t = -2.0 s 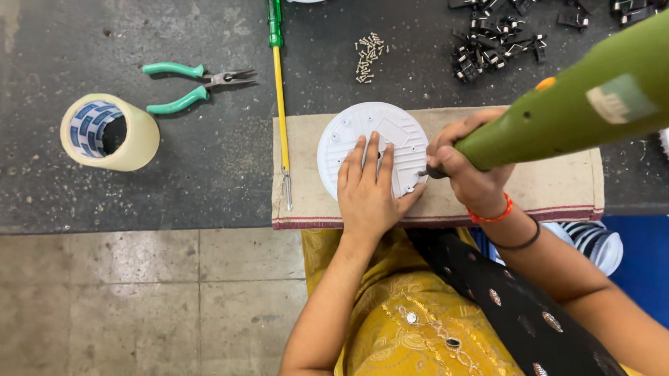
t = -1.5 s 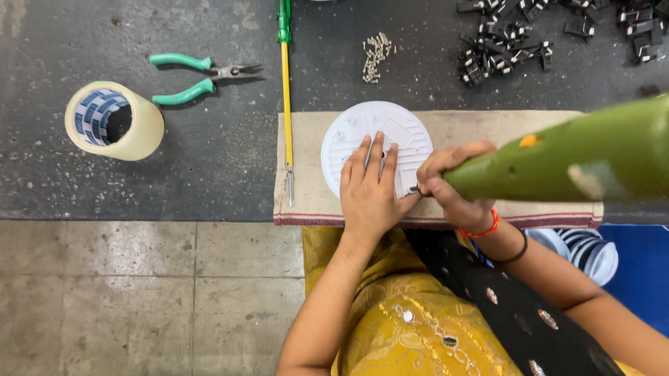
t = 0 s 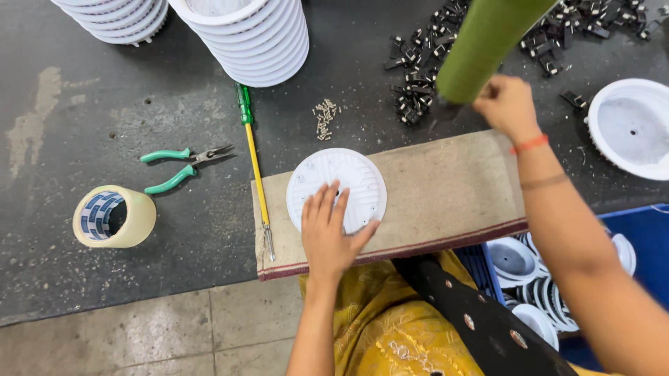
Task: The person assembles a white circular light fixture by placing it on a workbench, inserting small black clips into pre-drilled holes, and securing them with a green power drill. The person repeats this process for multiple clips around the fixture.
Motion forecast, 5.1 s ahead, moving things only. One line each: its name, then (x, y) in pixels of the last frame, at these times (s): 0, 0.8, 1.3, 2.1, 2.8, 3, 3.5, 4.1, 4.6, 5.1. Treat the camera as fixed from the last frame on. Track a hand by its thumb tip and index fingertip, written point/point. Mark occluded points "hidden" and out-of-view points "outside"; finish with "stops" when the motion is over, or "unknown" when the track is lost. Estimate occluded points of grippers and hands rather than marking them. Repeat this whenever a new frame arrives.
small black spring clip: hidden (379, 238) (383, 240) (397, 264) (377, 219) (376, 222) (375, 222) (375, 223) (371, 222) (366, 221)
left hand: (373, 218)/(345, 189) (371, 247)/(368, 237) (374, 246)/(375, 248) (392, 271)/(387, 267) (367, 216)/(353, 212) (364, 221)/(350, 217) (362, 212)/(361, 208) (363, 209)/(362, 199) (364, 212)/(358, 210) (367, 221)/(360, 222)
right hand: (473, 99)/(476, 90) (393, 239)/(387, 229) (393, 236)/(391, 234) (406, 268)/(406, 265) (376, 232)/(389, 223) (377, 234)/(389, 224) (381, 212)/(380, 207) (378, 195)/(380, 199) (374, 185)/(367, 183) (343, 116)/(341, 111)

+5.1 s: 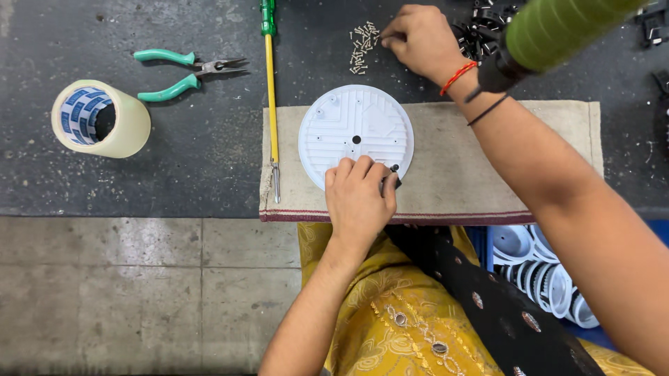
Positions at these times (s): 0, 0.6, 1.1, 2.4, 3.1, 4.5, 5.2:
green power drill: (554, 33) (554, 33) (554, 33) (550, 136) (541, 136) (540, 134) (536, 142)
right hand: (386, 42)/(385, 34) (405, 169)/(400, 162) (406, 170)/(404, 163) (488, 141)/(521, 119) (474, 141)/(508, 121) (478, 142)/(510, 120) (450, 152)/(491, 127)

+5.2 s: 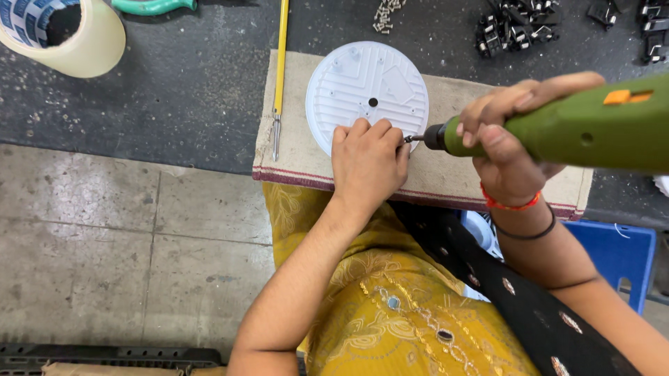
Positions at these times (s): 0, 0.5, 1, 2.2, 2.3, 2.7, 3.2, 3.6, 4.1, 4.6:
green power drill: (559, 125) (558, 114) (618, 64) (622, 87) (624, 89) (620, 97) (631, 106) (632, 101) (582, 99) (570, 109)
left hand: (407, 146)/(395, 146) (408, 146)/(397, 147) (377, 30)/(378, 30) (393, 147)/(399, 139) (389, 149)/(394, 141) (392, 148)/(393, 145) (398, 141)/(401, 124) (400, 153)/(395, 109) (413, 158)/(396, 93) (413, 160)/(395, 93)
right hand: (491, 119)/(541, 96) (484, 120)/(531, 90) (561, 74)/(597, 43) (550, 101)/(591, 69) (548, 104)/(590, 73) (545, 111)/(589, 81) (540, 116)/(587, 81) (524, 112)/(579, 75) (496, 110)/(541, 80) (479, 118)/(525, 90)

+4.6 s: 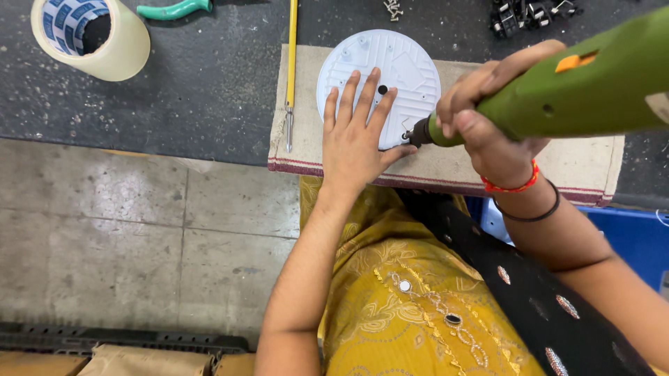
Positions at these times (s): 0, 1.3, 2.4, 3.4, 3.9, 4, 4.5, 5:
white circular light fixture: (378, 90) (403, 128) (366, 92) stops
green power drill: (554, 96) outside outside (589, 43) (555, 71) (550, 79) (547, 68) (533, 85)
small black spring clip: hidden hidden (456, 106) (430, 135) stops
left hand: (414, 153)/(392, 88) (379, 116)/(357, 104) (415, 126)/(404, 112) (410, 135)/(379, 81) (406, 132)/(378, 79) (405, 134)/(378, 79) stops
right hand: (462, 111)/(504, 81) outside (459, 136)/(463, 127) (489, 46)/(526, 26) (433, 86)/(458, 70) (430, 95)/(455, 73) (449, 83)/(473, 68) (416, 101)/(441, 85)

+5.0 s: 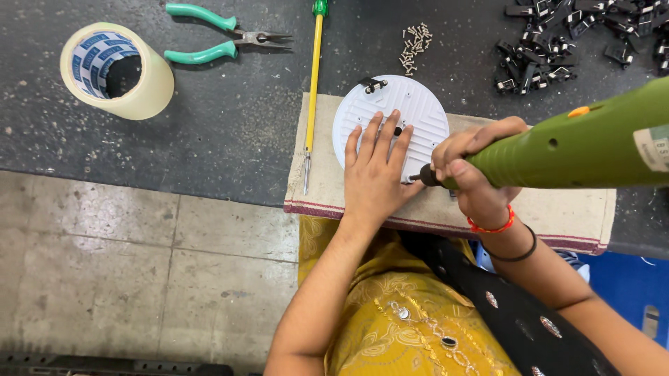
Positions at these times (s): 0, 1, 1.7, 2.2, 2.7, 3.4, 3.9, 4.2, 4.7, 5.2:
green power drill: (559, 149) outside outside stops
small black spring clip: (453, 192) (453, 192) (460, 184) (453, 192) (451, 194) (450, 197) (453, 210) (443, 165) (436, 167) (430, 163)
left hand: (424, 178)/(409, 128) (426, 176)/(410, 133) (437, 197)/(438, 173) (437, 198)/(438, 188) (435, 199)/(433, 189) (424, 193)/(432, 201) (438, 216)/(420, 210) (430, 159)/(410, 150) (420, 160)/(410, 136) (415, 146)/(415, 138)
right hand: (453, 159)/(479, 147) (591, 181)/(589, 129) (442, 195)/(450, 178) (449, 196)/(445, 186) (451, 200)/(449, 191) (448, 209)/(442, 207) (450, 218)/(449, 214) (424, 179)/(441, 181) (419, 184)/(432, 181) (429, 150)/(431, 140)

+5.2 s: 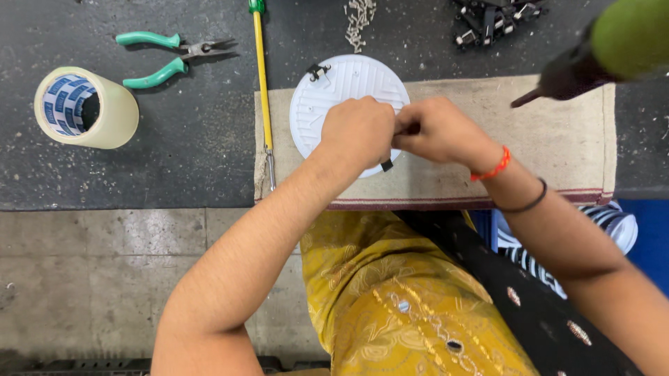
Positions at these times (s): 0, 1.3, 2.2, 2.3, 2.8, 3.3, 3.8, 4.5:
green power drill: (606, 52) (606, 52) (606, 52) (606, 52) (606, 52) outside (524, 84) (507, 111)
small black spring clip: (386, 162) (383, 167) (379, 170) (379, 169) (376, 174) (378, 170) stops
left hand: (376, 143)/(375, 134) (386, 167)/(377, 167) (382, 170)/(371, 170) (381, 170)/(370, 170) (380, 171)/(370, 170) (381, 171)/(370, 171) stops
right hand: (392, 144)/(394, 133) (387, 33)/(385, 23) (391, 59)/(398, 57) (407, 93)/(407, 94) (392, 157)/(393, 157) (507, 55)/(506, 49) (471, 85)/(497, 61) (431, 119)/(464, 100)

